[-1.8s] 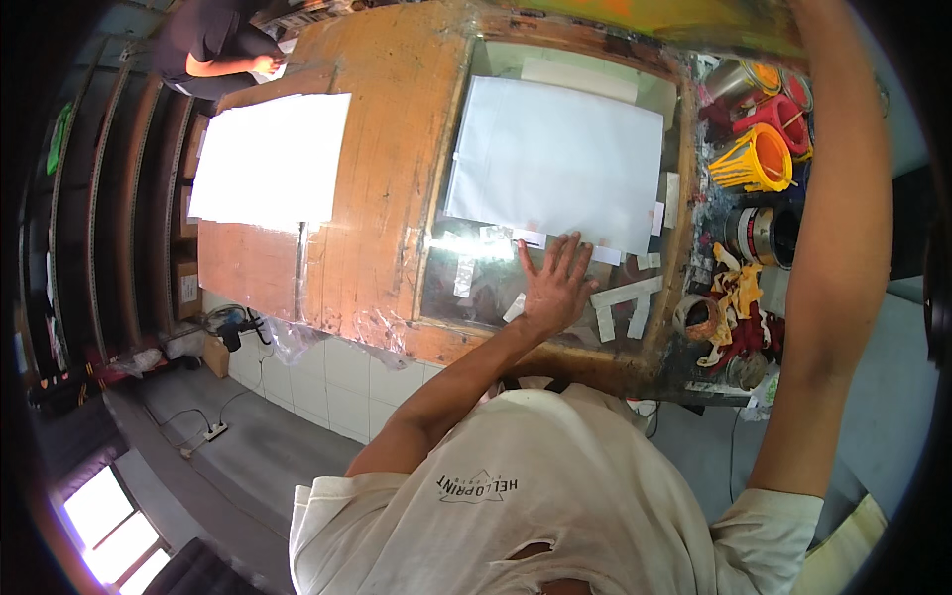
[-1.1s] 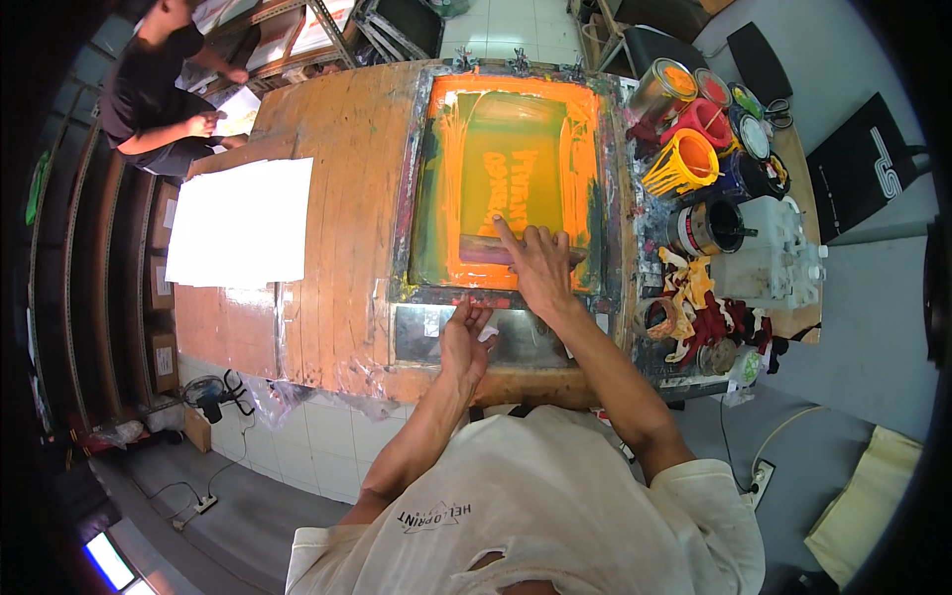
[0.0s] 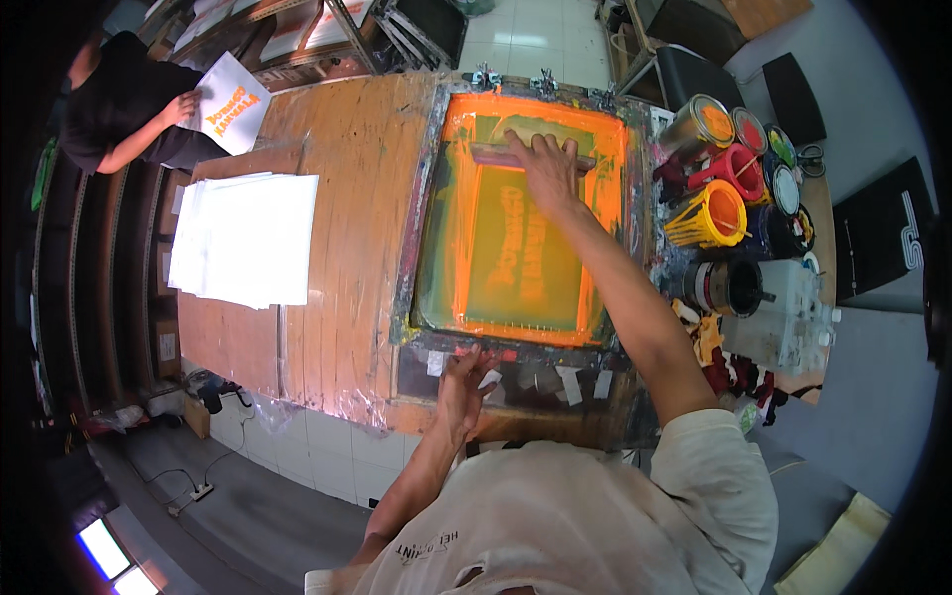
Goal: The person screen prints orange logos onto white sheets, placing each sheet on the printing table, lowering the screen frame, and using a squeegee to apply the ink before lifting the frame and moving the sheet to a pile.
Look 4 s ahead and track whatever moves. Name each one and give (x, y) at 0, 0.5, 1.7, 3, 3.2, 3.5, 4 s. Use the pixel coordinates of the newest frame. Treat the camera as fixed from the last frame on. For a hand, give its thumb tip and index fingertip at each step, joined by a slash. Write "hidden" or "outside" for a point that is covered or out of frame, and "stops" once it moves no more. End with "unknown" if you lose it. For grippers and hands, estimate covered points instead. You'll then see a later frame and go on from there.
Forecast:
screen printing frame with orange ink: (521, 220) (524, 226) (508, 61) (509, 104) (506, 103) (517, 99) (498, 92)
wooden squeegee: (533, 158) (532, 327) outside (628, 28) (622, 34) (626, 37) (588, 33)
stack of white sheets: (244, 239) (244, 239) (244, 239) (270, 243) (270, 240) (279, 240) (281, 241)
left hand: (472, 348)/(477, 355) (470, 347)/(475, 334) (358, 314)/(333, 302) (380, 275)/(356, 253) (342, 262)/(323, 247) (341, 282)/(313, 264) (409, 266)/(401, 257)
right hand: (537, 165)/(510, 131) (514, 333)/(512, 281) outside (631, 25)/(654, 7) (625, 33)/(644, 11) (622, 29)/(650, 10) (572, 36)/(616, 14)

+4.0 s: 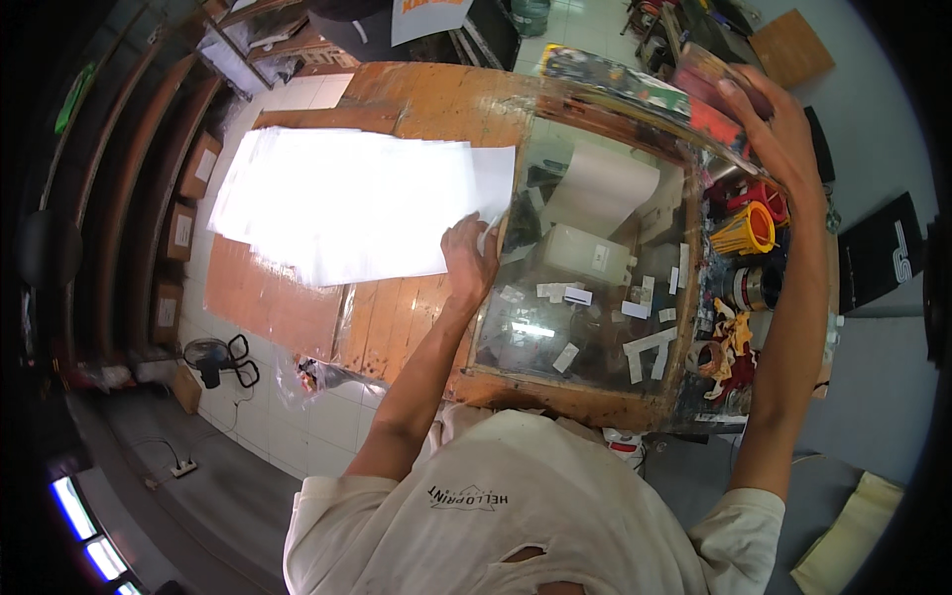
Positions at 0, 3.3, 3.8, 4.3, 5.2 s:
screen printing frame with orange ink: (654, 101) (672, 123) (618, 218) (605, 215) (617, 212)
wooden squeegee: (721, 82) hidden (612, 285) (608, 243) (625, 283)
white sheet: (473, 201) (612, 234) hidden hidden hidden
left hand: (501, 240)/(494, 230) (606, 309)/(603, 273) (550, 308)/(555, 313) (545, 311)/(554, 322) (567, 313)/(555, 322)
right hand: (723, 83)/(732, 72) (715, 54)/(719, 89) (609, 288)/(604, 250) (605, 250)/(598, 210) (625, 285)/(613, 243)

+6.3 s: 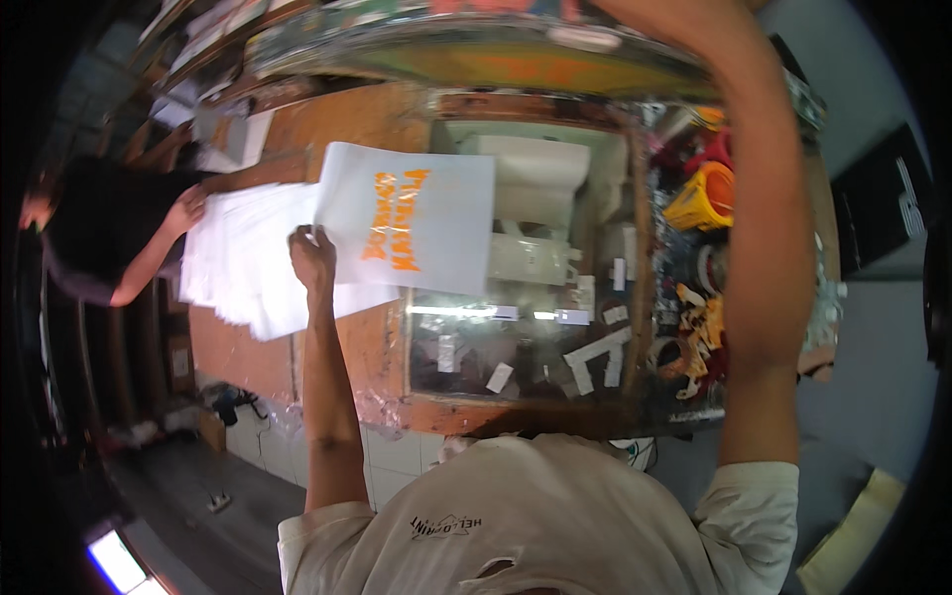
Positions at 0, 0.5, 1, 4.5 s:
screen printing frame with orange ink: (528, 57) (502, 75) (521, 85) (619, 131)
white sheet: (405, 219) (238, 246) (238, 246) hidden
white sheet: hidden (359, 261) (400, 260) (520, 237)
left hand: (325, 228)/(311, 227) (447, 317)/(422, 297) (456, 276)/(438, 257) (564, 351)/(556, 314)
right hand: outside outside outside outside/(561, 12)

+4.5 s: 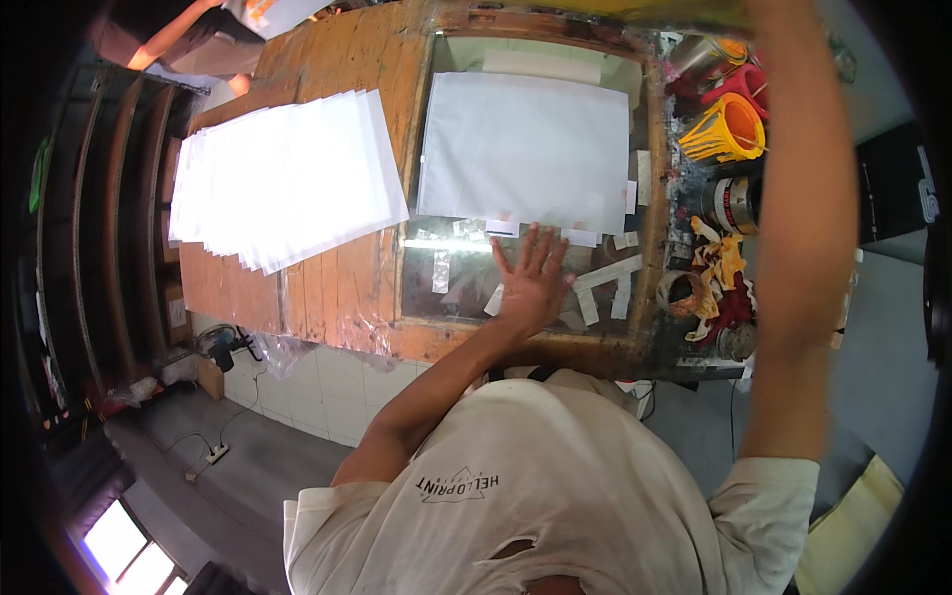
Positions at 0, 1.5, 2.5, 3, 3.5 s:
screen printing frame with orange ink: (640, 9) (529, 130) (464, 7) outside outside
white sheet: (525, 152) hidden (528, 150) (372, 131) (320, 3)
left hand: (569, 276)/(562, 236) (478, 260)/(489, 272) (442, 142)/(418, 156) (290, 150)/(273, 151) (405, 197)/(398, 193)

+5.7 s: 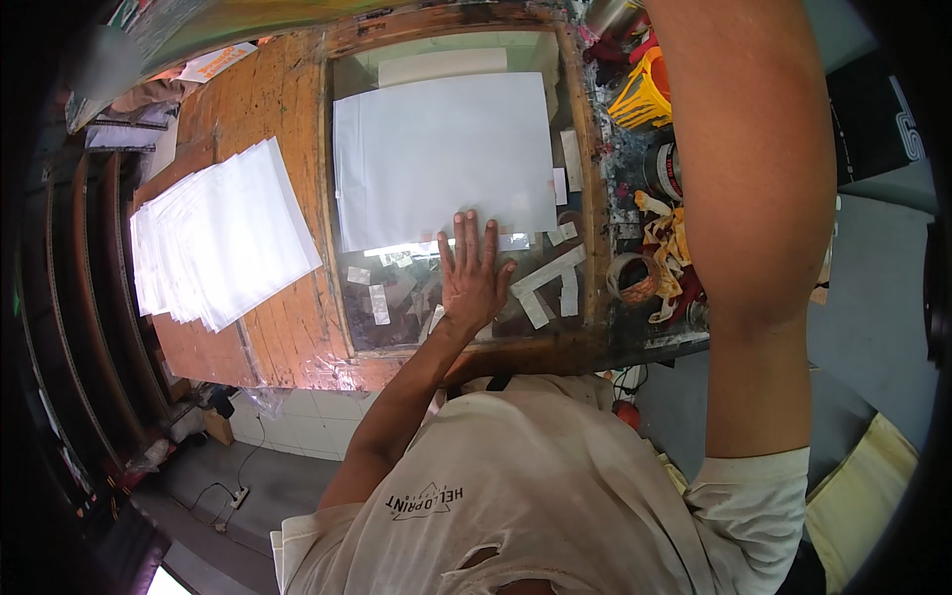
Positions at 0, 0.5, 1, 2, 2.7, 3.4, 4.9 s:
screen printing frame with orange ink: hidden hidden (171, 85) (444, 136) (434, 139) (349, 115) outside
wooden squeegee: hidden hidden hidden (453, 153) (438, 96) (320, 67) hidden
white sheet: hidden (434, 163) (417, 187) stops

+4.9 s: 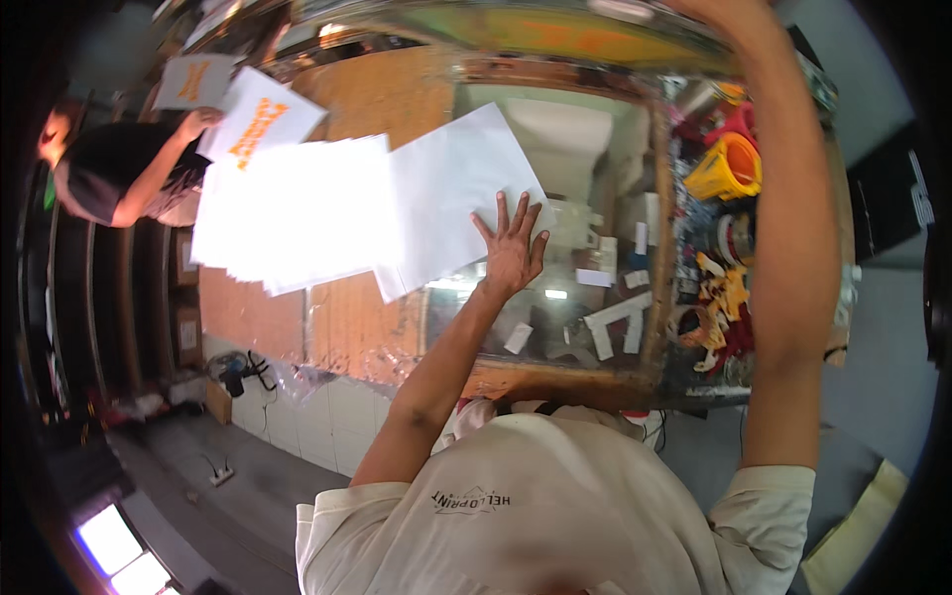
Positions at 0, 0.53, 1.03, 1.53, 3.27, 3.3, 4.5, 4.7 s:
screen printing frame with orange ink: (573, 30) (570, 21) (505, 12) (501, 13) (583, 155) (573, 166) (545, 176) (546, 179)
wooden squeegee: hidden hidden hidden hidden (566, 180) (575, 217) (554, 109) (555, 73)
white sheet: (454, 198) (539, 176) (540, 196) (542, 198) (545, 256) (545, 256) hidden hidden
left hand: (542, 233)/(538, 206) (587, 261)/(578, 222) (583, 296)/(577, 257) (583, 300)/(577, 261) (493, 296)/(495, 249) (470, 309)/(483, 258) (490, 300)/(504, 314) (492, 305)/(505, 317)
right hand: outside outside outside outside (552, 167)/(557, 112) (546, 209)/(551, 151) (556, 114)/(538, 78) (556, 81)/(534, 49)

